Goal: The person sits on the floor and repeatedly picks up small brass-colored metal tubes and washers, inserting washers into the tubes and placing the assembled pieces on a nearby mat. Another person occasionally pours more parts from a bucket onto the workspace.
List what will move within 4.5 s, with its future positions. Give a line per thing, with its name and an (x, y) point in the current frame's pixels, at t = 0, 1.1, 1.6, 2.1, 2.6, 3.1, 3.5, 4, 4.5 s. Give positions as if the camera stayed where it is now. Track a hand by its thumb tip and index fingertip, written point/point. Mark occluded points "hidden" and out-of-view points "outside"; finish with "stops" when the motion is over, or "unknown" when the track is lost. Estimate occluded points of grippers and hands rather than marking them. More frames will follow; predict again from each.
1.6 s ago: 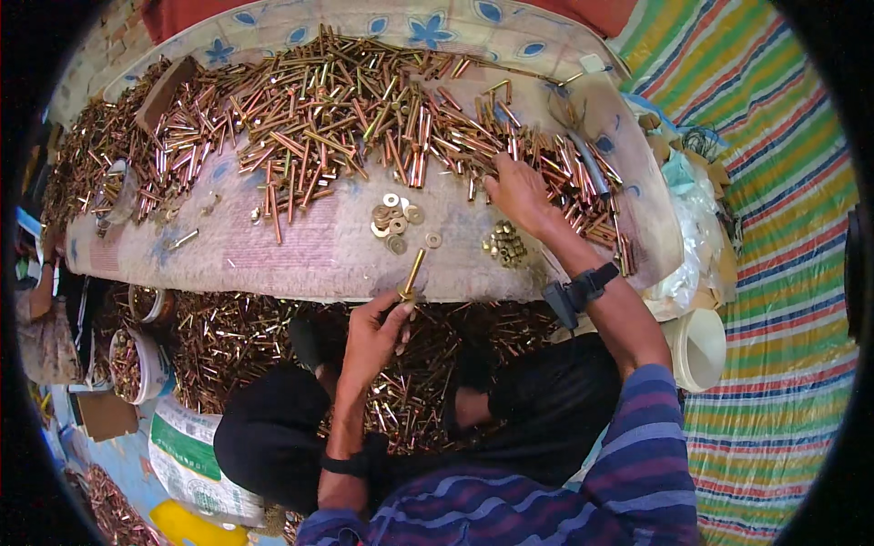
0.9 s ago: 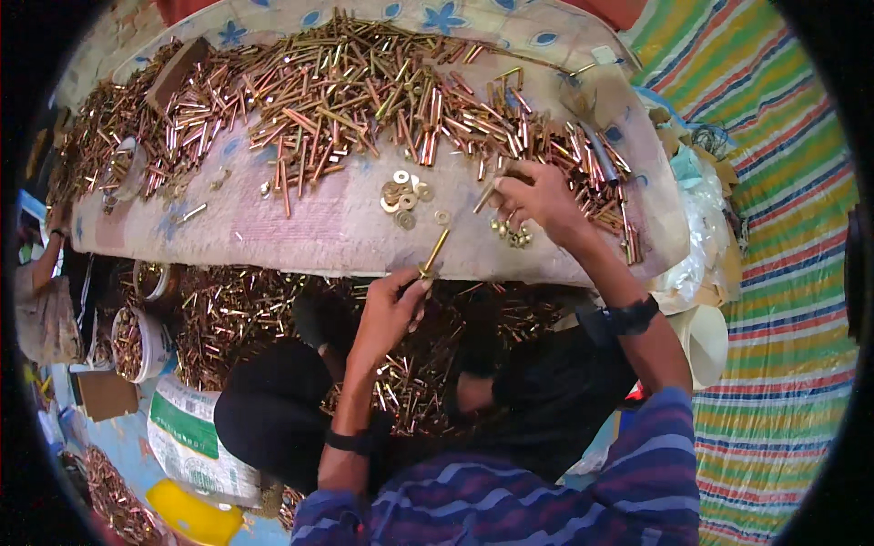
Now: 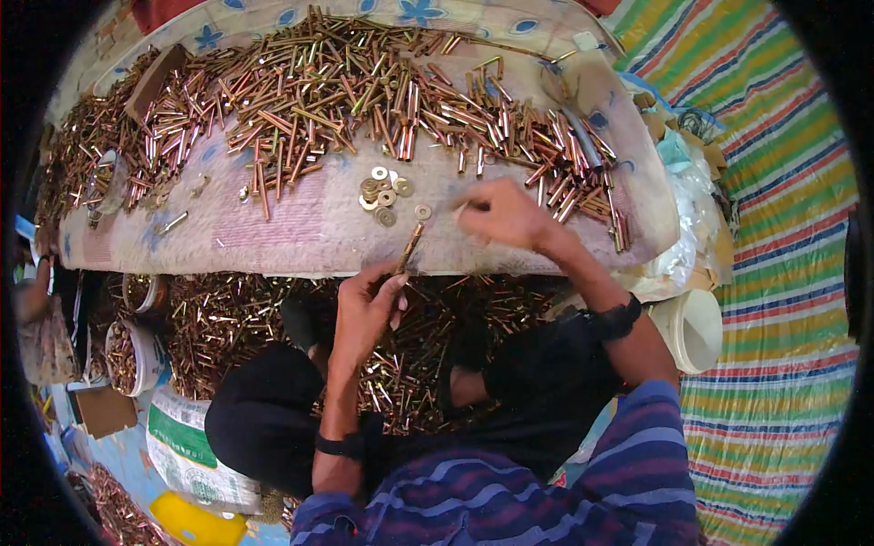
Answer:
brass bolt with washer: (407, 254) (418, 255) (412, 259) (418, 268) (416, 271) (421, 271) (416, 273) (418, 269) hidden
brass sleeve tube: (410, 247) (421, 251) (415, 256) (421, 265) (418, 268) (424, 269) (418, 271) (420, 267) hidden
left hand: (405, 280)/(405, 271) (408, 282)/(414, 270) (401, 286)/(404, 273) (402, 290)/(403, 278) (401, 293)/(406, 283) (403, 293)/(410, 283) (401, 295)/(407, 283) (399, 294)/(401, 287) (431, 323)/(424, 300)
right hand: (462, 218)/(459, 210) (444, 227)/(440, 224) (440, 241)/(434, 230) (437, 247)/(464, 242) (438, 250)/(462, 252) (435, 252)/(458, 248) (430, 248)/(468, 267) (401, 169)/(421, 171) (401, 146)/(414, 156)

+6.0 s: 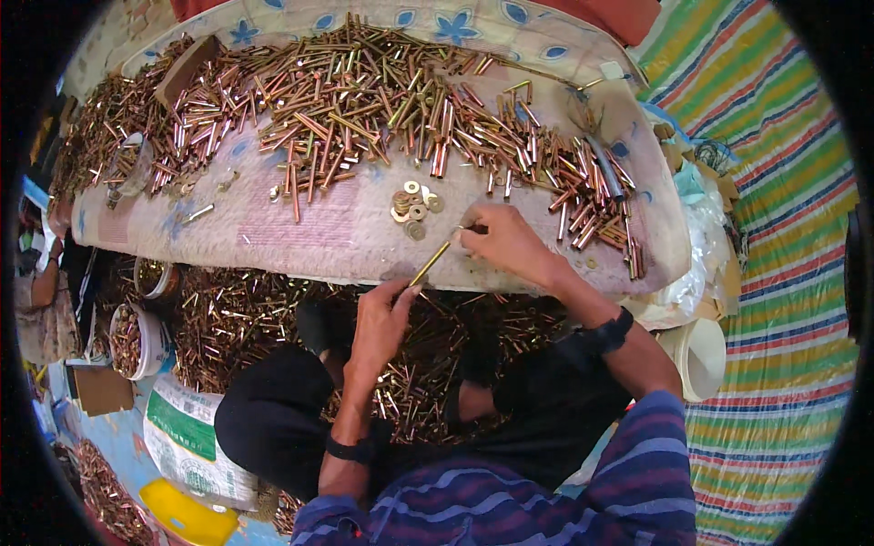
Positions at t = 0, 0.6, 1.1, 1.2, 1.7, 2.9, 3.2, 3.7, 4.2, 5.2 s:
brass bolt: (430, 263) (426, 263) (416, 253) (417, 252) (424, 253) (432, 266) (439, 274) (451, 273) (442, 289) (436, 271)
brass sleeve tube: hidden hidden hidden hidden (450, 179) (472, 221) (477, 224) (491, 221) (460, 268) (434, 273)
flat brass washer: (456, 235) (438, 245) (403, 277) (402, 277) (411, 277) (421, 288) (426, 294) (435, 296) (438, 299) hidden
left hand: (416, 289)/(412, 284) (418, 286)/(417, 279) (404, 283)/(410, 285) (404, 283)/(410, 281) (411, 284)/(416, 284) (422, 297)/(424, 301) (426, 302)/(429, 309) (434, 303)/(439, 307) (446, 309)/(445, 295) (430, 298)/(432, 303)
right hand: (458, 236)/(469, 232) (444, 242)/(439, 247) (442, 184)/(451, 185) (439, 169)/(456, 172) (448, 184)/(452, 195) (468, 229)/(467, 237) (472, 236)/(471, 241) (483, 237)/(483, 243) (458, 277)/(458, 277) (499, 244)/(506, 232)

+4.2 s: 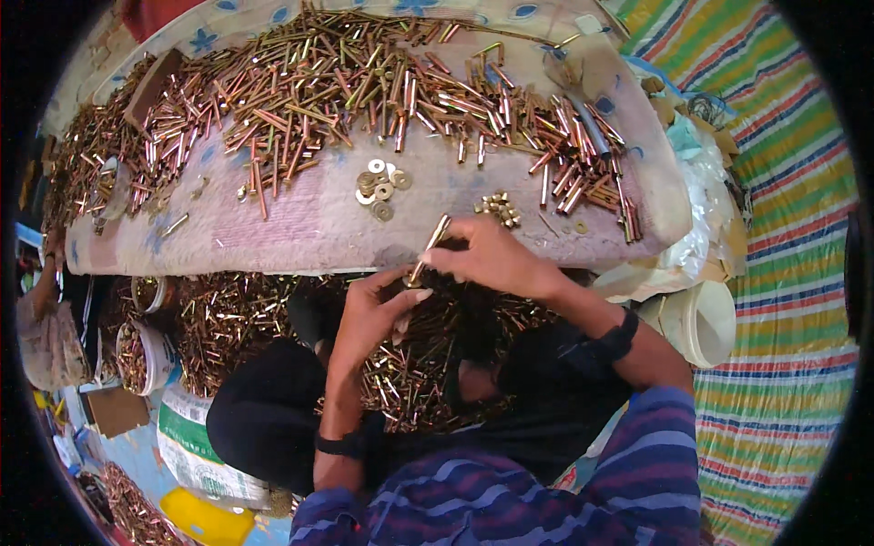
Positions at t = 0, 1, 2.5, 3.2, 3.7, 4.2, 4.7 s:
brass bolt: (418, 270) (409, 251) (420, 269) (415, 266) (414, 268) (424, 312) hidden
brass sleeve tube: (432, 246) (408, 254) (423, 265) (417, 263) (415, 267) (427, 307) hidden
left hand: (423, 291)/(422, 275) (404, 281)/(409, 286) (401, 293)/(402, 284) (398, 294)/(399, 288) (398, 296)/(397, 291) (393, 295)/(393, 293) (384, 282)/(386, 278)
right hand: (430, 256)/(432, 256) (475, 216)/(483, 203) (441, 243)/(477, 241) (436, 241)/(467, 252) (427, 240)/(465, 245) (422, 269)/(473, 293) (373, 144)/(396, 141)

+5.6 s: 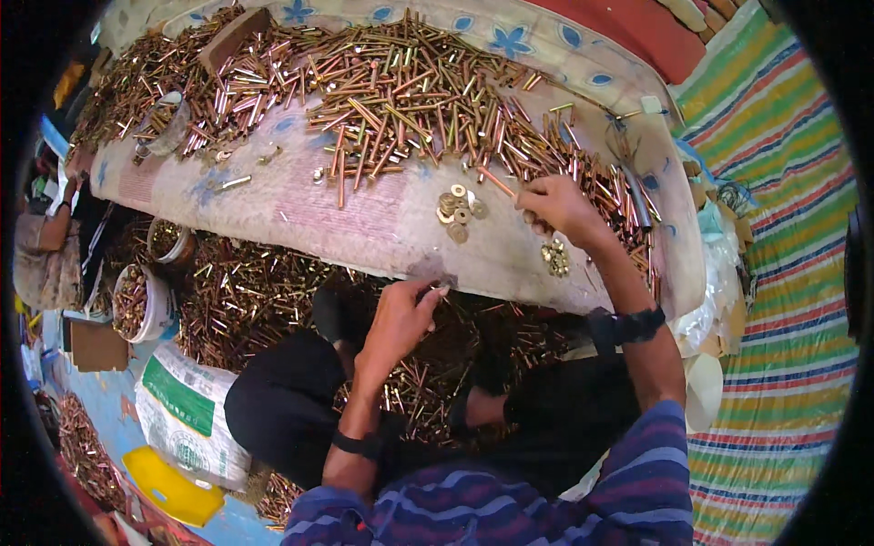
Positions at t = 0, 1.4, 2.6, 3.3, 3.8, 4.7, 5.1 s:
copper-colored bolt: (498, 183) (461, 262) (474, 264) (474, 271) (478, 273) (479, 293) (482, 298)
brass sleeve tube: hidden hidden (545, 195) (516, 248) (525, 256) (503, 283) (487, 295)
left hand: (444, 293)/(439, 283) (438, 289)/(438, 280) (450, 288)/(453, 280) (456, 291)/(456, 285) (450, 294)/(452, 285) (466, 310)/(464, 293) (476, 316)/(473, 307)
right hand: (519, 202)/(526, 217) (492, 246)/(492, 247) (550, 207)/(564, 211) (553, 244)/(547, 245) (560, 245)/(553, 242) (532, 268)/(538, 280) (503, 278)/(523, 298)

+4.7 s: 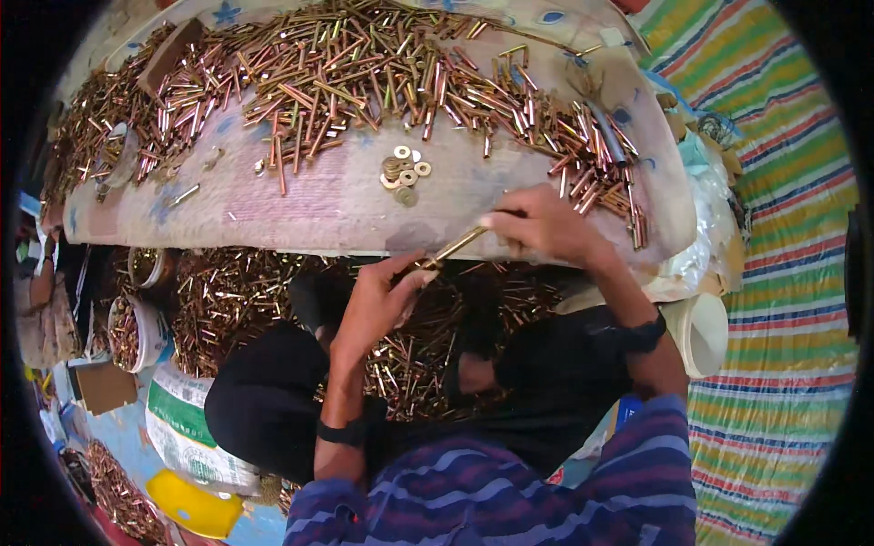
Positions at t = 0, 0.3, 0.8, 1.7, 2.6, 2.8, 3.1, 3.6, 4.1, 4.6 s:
copper-colored bolt: (440, 257) (442, 263) (434, 243) (432, 244) (451, 259) (460, 243) (459, 244) (452, 246) stops
brass sleeve tube: (460, 243) (447, 259) (434, 243) (432, 244) (451, 259) (463, 240) (463, 242) (455, 245) stops
left hand: (427, 277)/(426, 260) (438, 282)/(437, 273) (423, 269)/(425, 270) (422, 270)/(423, 271) (444, 272)/(440, 269) (444, 270)/(436, 267) (440, 269)/(433, 269) (438, 267)/(432, 264) (443, 281)/(440, 274) (436, 282)/(432, 277)
right hand: (489, 222)/(500, 234) (458, 238)/(487, 256) (511, 195)/(518, 191) (509, 193)/(523, 188) (503, 234)/(496, 222) (500, 228)/(499, 220) (499, 221)/(508, 220) (494, 220)/(503, 218) (493, 228)/(507, 235) (487, 231)/(495, 231)

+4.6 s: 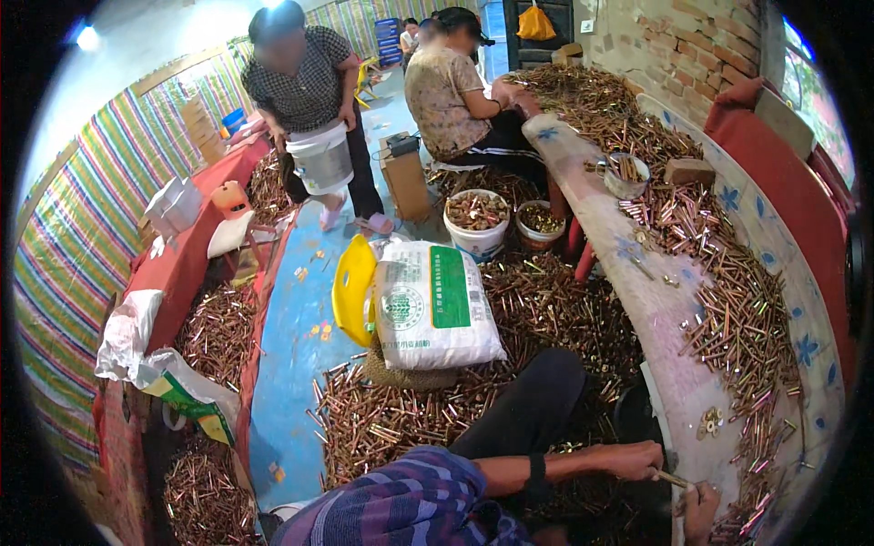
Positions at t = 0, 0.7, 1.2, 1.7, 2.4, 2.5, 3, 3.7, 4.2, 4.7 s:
copper-colored bolt: (672, 478) (671, 481) (668, 482) (668, 488) (664, 489) (664, 489) (651, 493) (645, 494) (646, 497) (639, 497)
brass sleeve tube: (673, 479) (672, 481) (670, 482) (670, 488) (666, 489) (665, 489) (652, 493) (646, 494) (647, 497) (639, 498)
left hand: (654, 478)/(652, 474) (654, 483)/(653, 476) (648, 487)/(649, 477) (647, 490)/(645, 483) (643, 490)/(642, 483) (643, 491)/(640, 484) (635, 491)/(630, 487) (629, 492)/(628, 485) stops
right hand: (691, 490)/(688, 495) (699, 486)/(693, 505) (692, 489)/(688, 505) (688, 497)/(688, 505) (685, 497)/(682, 502) (683, 499)/(681, 504) (669, 504)/(668, 510) (662, 507)/(659, 510) (659, 507)/(659, 509) (655, 510)/(654, 511)

